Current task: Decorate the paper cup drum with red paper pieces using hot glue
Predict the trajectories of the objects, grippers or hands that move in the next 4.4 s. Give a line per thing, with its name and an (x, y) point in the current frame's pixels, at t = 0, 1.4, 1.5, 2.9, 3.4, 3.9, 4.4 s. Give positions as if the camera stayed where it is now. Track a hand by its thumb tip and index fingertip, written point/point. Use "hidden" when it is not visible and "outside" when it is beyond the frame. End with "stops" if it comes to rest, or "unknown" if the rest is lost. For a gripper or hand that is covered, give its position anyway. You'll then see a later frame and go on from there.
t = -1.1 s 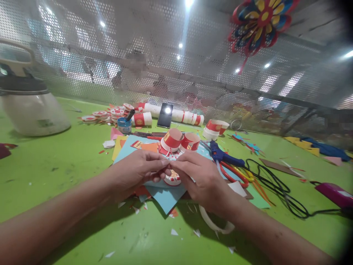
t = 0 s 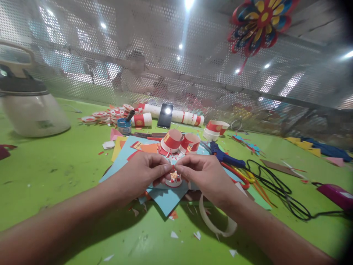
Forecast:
small red paper piece: (173, 169) (172, 174) stops
left hand: (182, 166)/(170, 178) (175, 185)/(171, 176) (174, 185)/(172, 176) (171, 185)/(170, 177) (173, 185)/(169, 178) stops
right hand: (175, 167)/(176, 175) (175, 175)/(173, 181) (175, 176)/(173, 181) (178, 178)/(175, 183) (176, 178)/(172, 183) (177, 179)/(173, 183) (181, 176)/(174, 183)

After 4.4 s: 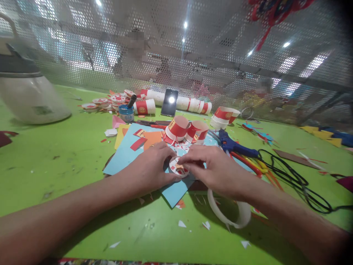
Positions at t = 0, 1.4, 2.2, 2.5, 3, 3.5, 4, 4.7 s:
round white paper cup drum with red decorations: (179, 167) (177, 166) (178, 166) (178, 166) (179, 166) (186, 161) stops
left hand: (180, 174)/(174, 166) (175, 173)/(175, 163) (174, 173)/(175, 163) (173, 174)/(175, 164) (184, 174)/(177, 161) (185, 170)/(185, 152) (185, 174)/(186, 151) (182, 173)/(189, 146)
right hand: (188, 165)/(180, 172) (193, 175)/(177, 177) (192, 175)/(178, 179) (190, 175)/(176, 179) (211, 137)/(200, 134) (196, 151)/(187, 152) (192, 157)/(187, 155) (192, 155)/(186, 154)

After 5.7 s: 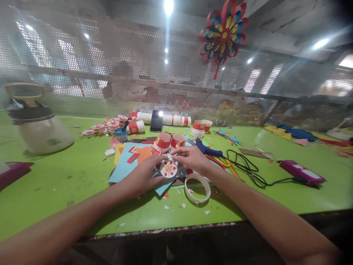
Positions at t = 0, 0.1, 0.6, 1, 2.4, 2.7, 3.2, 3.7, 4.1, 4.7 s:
blue hot glue gun: (205, 149) (205, 149) (205, 149) (205, 149) (212, 137) (222, 123) (185, 159) (181, 160) stops
left hand: (167, 177)/(169, 161) (166, 176)/(168, 161) (167, 176)/(162, 166) (165, 177)/(165, 159) (166, 177)/(165, 159) (167, 177)/(166, 158) (166, 179)/(165, 156) (166, 178)/(166, 156) (165, 179)/(165, 157) (166, 178)/(167, 159)
right hand: (172, 158)/(169, 158) (175, 154)/(172, 155) (189, 142)/(187, 145) (187, 154)/(187, 157) (213, 143)/(211, 138) (221, 124)/(213, 126) (188, 161)/(189, 170) (184, 163)/(189, 174) stops

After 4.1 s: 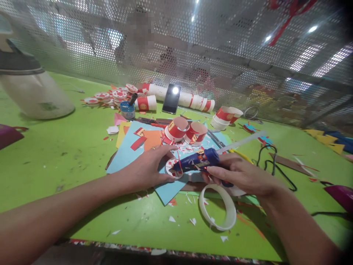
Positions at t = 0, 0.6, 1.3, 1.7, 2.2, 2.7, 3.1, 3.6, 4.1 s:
blue hot glue gun: (198, 160) (198, 160) (199, 160) (200, 162) (250, 131) (227, 139) (221, 141) (225, 145) (225, 145)
left hand: (174, 178)/(177, 149) (175, 178)/(178, 153) (175, 178)/(179, 155) (177, 177)/(179, 151) (175, 176)/(178, 153) (175, 174)/(176, 154) (176, 177)/(176, 155) (176, 177)/(176, 158) (175, 176)/(178, 152)
right hand: (206, 169)/(209, 183) (205, 169)/(210, 182) (205, 169)/(211, 182) (208, 174)/(212, 184) (247, 141)/(240, 145) (226, 143)/(228, 138) (225, 145)/(228, 140) (200, 162)/(198, 168) (193, 171)/(196, 176)

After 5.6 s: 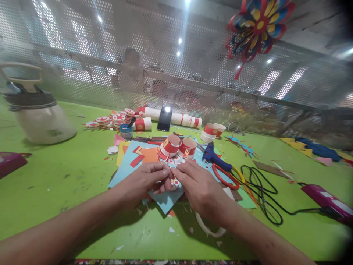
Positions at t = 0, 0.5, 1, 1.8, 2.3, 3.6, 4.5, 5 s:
small red paper piece: (171, 173) (176, 175) hidden hidden (177, 205) (174, 189) (175, 197) (176, 176)
left hand: (173, 170)/(170, 184) (177, 172)/(172, 184) (165, 162)/(162, 171) (167, 165)/(165, 173) (170, 172)/(169, 177) (173, 194)/(172, 205) (173, 200)/(171, 210) (167, 189)/(173, 160)
right hand: (182, 179)/(171, 175) (177, 173)/(176, 180) (175, 201)/(176, 210) (171, 235)/(176, 248) (179, 208)/(177, 214) (174, 187)/(176, 193) (176, 198)/(179, 204) (179, 174)/(179, 182)

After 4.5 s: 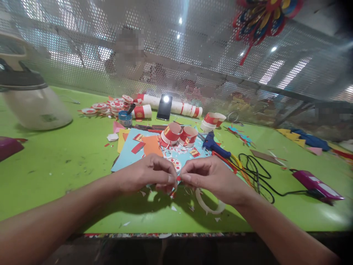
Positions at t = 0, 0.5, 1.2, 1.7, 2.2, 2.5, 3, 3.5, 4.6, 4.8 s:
small red paper piece: (179, 179) (178, 161) (174, 165) (173, 166) (173, 167) (173, 167) hidden hidden hidden hidden
left hand: (176, 182)/(175, 190) (170, 173)/(174, 147) (174, 173)/(178, 150) (173, 174)/(177, 150) stops
right hand: (180, 179)/(182, 185) (181, 160)/(180, 167) (177, 165)/(174, 171) (176, 167)/(173, 173) (177, 167)/(175, 173) (177, 166)/(176, 172) (174, 164)/(172, 169) (177, 160)/(175, 166) (173, 167)/(172, 173) (174, 167)/(172, 175)

